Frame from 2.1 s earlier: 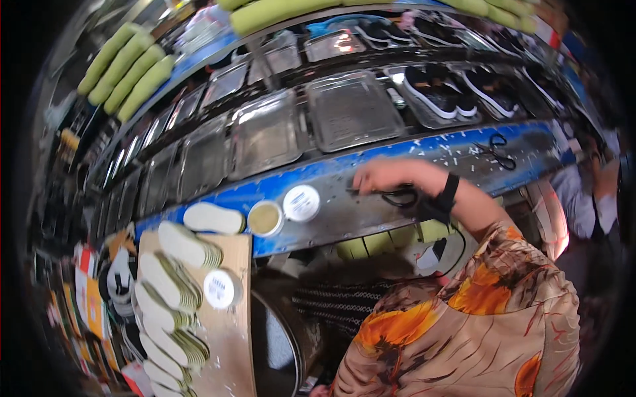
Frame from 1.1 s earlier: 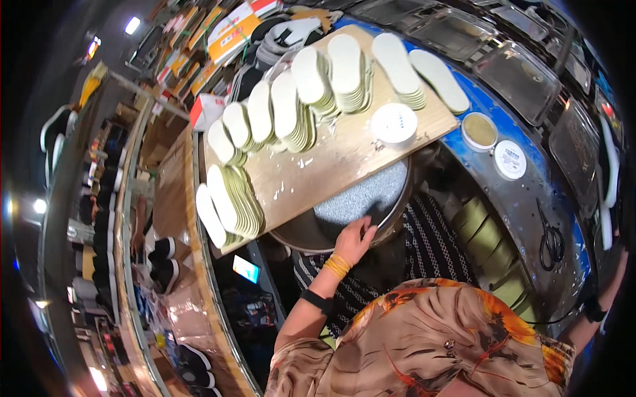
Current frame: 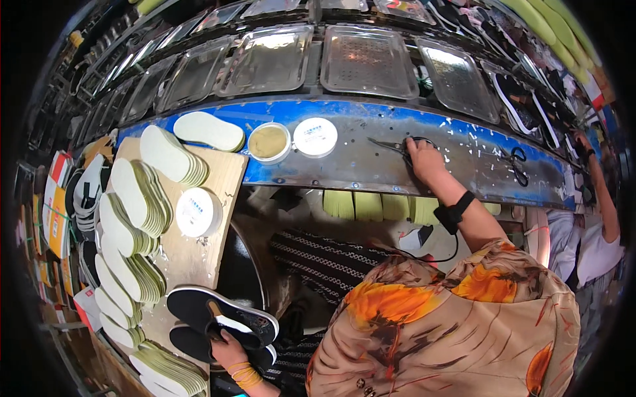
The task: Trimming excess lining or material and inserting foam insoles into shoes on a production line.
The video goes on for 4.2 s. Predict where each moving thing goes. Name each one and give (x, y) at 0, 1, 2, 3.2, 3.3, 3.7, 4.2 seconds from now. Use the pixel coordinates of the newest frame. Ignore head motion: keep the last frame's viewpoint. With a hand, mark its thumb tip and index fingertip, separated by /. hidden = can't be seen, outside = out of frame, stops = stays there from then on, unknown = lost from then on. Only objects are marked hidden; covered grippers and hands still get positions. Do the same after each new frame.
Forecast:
large black scissors: (402, 149) (226, 343) (327, 186) (384, 151) stops
pair of black slip-on shoes: (221, 325) (257, 388) (234, 369) (221, 324) stops
white and green foam insole: hidden hidden hidden (110, 226) (110, 226) (112, 219) (144, 368)
white and green foam insole: hidden hidden hidden (125, 194) (123, 194) (125, 191) (151, 211)
left hand: (219, 328)/(211, 330) (266, 392)/(262, 384) (268, 380)/(265, 371) (158, 294)/(155, 285) (141, 254)/(131, 244) (137, 241)/(133, 232) outside
right hand: (419, 155)/(415, 141) (243, 354)/(227, 335) (324, 192)/(322, 170) (168, 238)/(159, 225) (153, 225)/(145, 214) (148, 226)/(150, 223) (174, 139)/(156, 129)

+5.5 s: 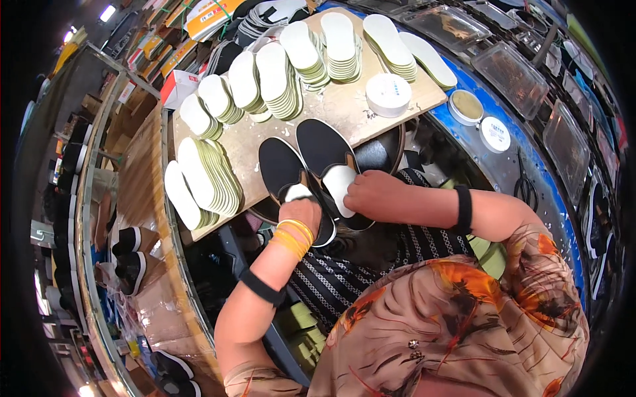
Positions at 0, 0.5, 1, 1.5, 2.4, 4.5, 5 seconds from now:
large black scissors: (524, 186) (524, 186) (524, 186) (524, 186) (524, 186) (523, 183) (459, 187)
pair of black slip-on shoes: (311, 179) (307, 177) (312, 174) (201, 186) hidden hidden hidden
pair of black slip-on shoes: hidden hidden hidden hidden (597, 189) (348, 172) (277, 227)
white and green foam insole: (341, 188) (338, 173) (336, 180) hidden hidden hidden hidden
left hand: (310, 220)/(308, 219) (314, 234)/(309, 218) (334, 186)/(324, 186) (178, 198)/(178, 203) (360, 209)/(353, 198) (307, 180)/(297, 195) (270, 251)/(272, 237)
right hand: (359, 207)/(357, 204) (365, 205)/(363, 204) (362, 209)/(356, 206) (395, 168)/(388, 158) (533, 174)/(531, 164) (528, 198)/(535, 189) (435, 177)/(422, 164)

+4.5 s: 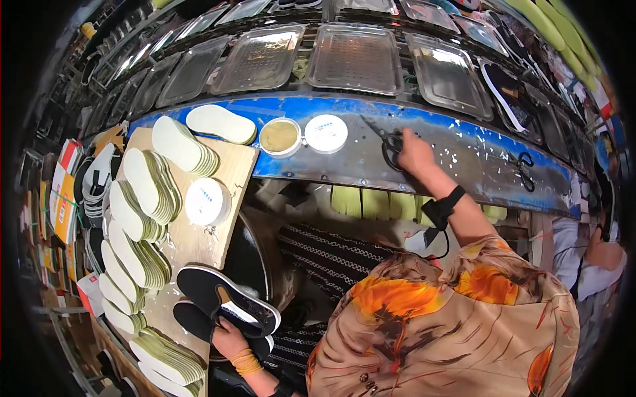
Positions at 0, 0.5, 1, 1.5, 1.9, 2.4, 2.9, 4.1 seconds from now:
large black scissors: (390, 142) (322, 226) (235, 328) (236, 327) (243, 312) (262, 287) (410, 159) hidden
pair of black slip-on shoes: (226, 312) (229, 373) (254, 376) (250, 359) (256, 342) (249, 359) (232, 351) (224, 321)
left hand: (220, 315)/(225, 328) (248, 379)/(240, 369) (262, 376)/(251, 365) (264, 367)/(252, 356) (266, 353)/(261, 342) (257, 366)/(256, 353) (259, 369)/(261, 355) (139, 315)/(130, 317)
right hand: (405, 149)/(405, 135) (286, 258)/(272, 249) (250, 337)/(238, 320) (257, 340)/(236, 316) (264, 330)/(249, 304) (267, 298)/(255, 275) (419, 156)/(417, 141) (136, 295)/(133, 293)

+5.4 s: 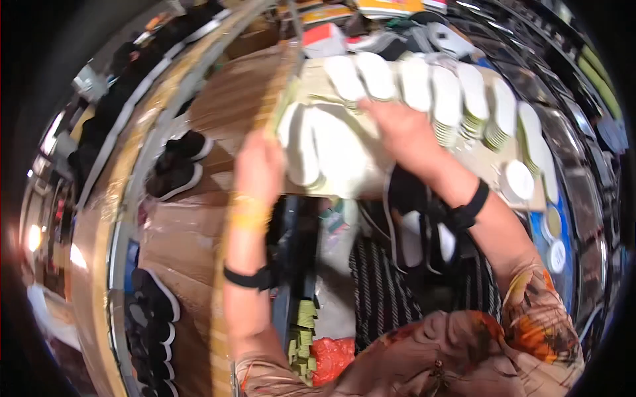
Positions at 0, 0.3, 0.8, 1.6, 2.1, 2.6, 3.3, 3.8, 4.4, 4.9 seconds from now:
pair of black slip-on shoes: (422, 218) (422, 218) (422, 218) (425, 210) (425, 206) (425, 205) (422, 211) (420, 211) (419, 211) (430, 217)
white and green foam insole: (283, 111) (382, 230) (449, 252) (411, 232) (413, 234) (405, 222) (402, 242) stops
white and green foam insole: (338, 102) (516, 209) (508, 265) (470, 238) (465, 223) (470, 216) (461, 233) (447, 226) (444, 226) (452, 243)
left hand: (277, 145)/(275, 143) (284, 233)/(293, 225) (419, 297)/(427, 276) (389, 246)/(393, 237) (394, 241)/(396, 238) (391, 249)/(398, 235) (434, 280)/(434, 273) (427, 274)/(432, 269) (433, 275)/(436, 271) (428, 210)/(434, 198)
right hand: (382, 126)/(369, 114) (572, 196)/(566, 186) (468, 312)/(468, 297) (473, 269)/(466, 261) (470, 254)/(461, 245) (471, 246)/(465, 235) (455, 259)/(458, 253) (443, 261)/(443, 259) (444, 270)/(435, 237) (488, 256)/(487, 232)

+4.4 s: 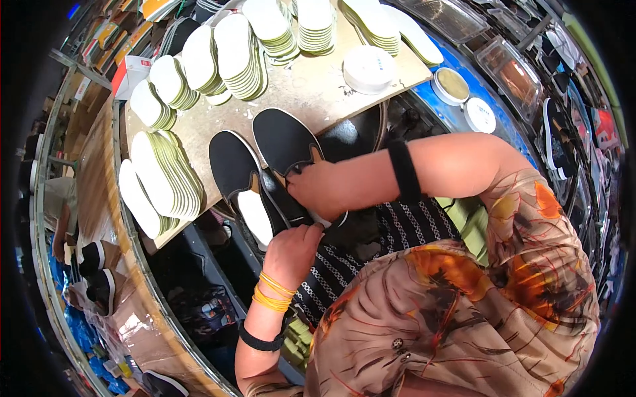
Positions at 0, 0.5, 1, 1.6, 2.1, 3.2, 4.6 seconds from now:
large black scissors: hidden hidden (510, 196) (521, 185) (326, 133) (351, 123) (289, 259)
pair of black slip-on shoes: (271, 177) (278, 180) (279, 178) (283, 176) (285, 177) (271, 183) hidden
white and green foam insole: (301, 177) (314, 194) (314, 194) (314, 194) (314, 194) (314, 194) hidden
left hand: (319, 237)/(319, 231) (260, 182)/(256, 166) (262, 172)/(261, 162) (265, 163)/(263, 159) (265, 163)/(270, 160) (255, 256)/(248, 250) unknown
right hand: (334, 219)/(305, 190) (368, 181)/(348, 157) (515, 189)/(519, 180) (519, 186)/(520, 168) (352, 137)/(335, 115) (350, 142)/(345, 132) (308, 267)/(301, 257)

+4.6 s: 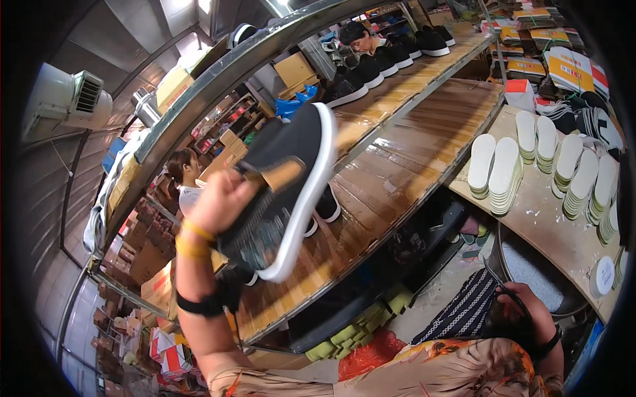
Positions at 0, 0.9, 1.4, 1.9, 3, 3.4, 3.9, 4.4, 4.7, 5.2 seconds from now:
large black scissors: (501, 286) hidden hidden hidden (563, 322) (556, 277) (548, 287) (577, 337) hidden hidden
pair of black slip-on shoes: hidden hidden hidden hidden (532, 261) (507, 261) (514, 270) (522, 261) (529, 255) (547, 256)
left hand: (249, 188)/(247, 192) (527, 302)/(527, 297) (513, 305)/(514, 299) (548, 302)/(548, 297) (516, 262)/(516, 259) (491, 264)/(498, 260) (502, 275)/(508, 270) (503, 279)/(510, 275) (502, 283)/(508, 278) (533, 267)/(532, 256)

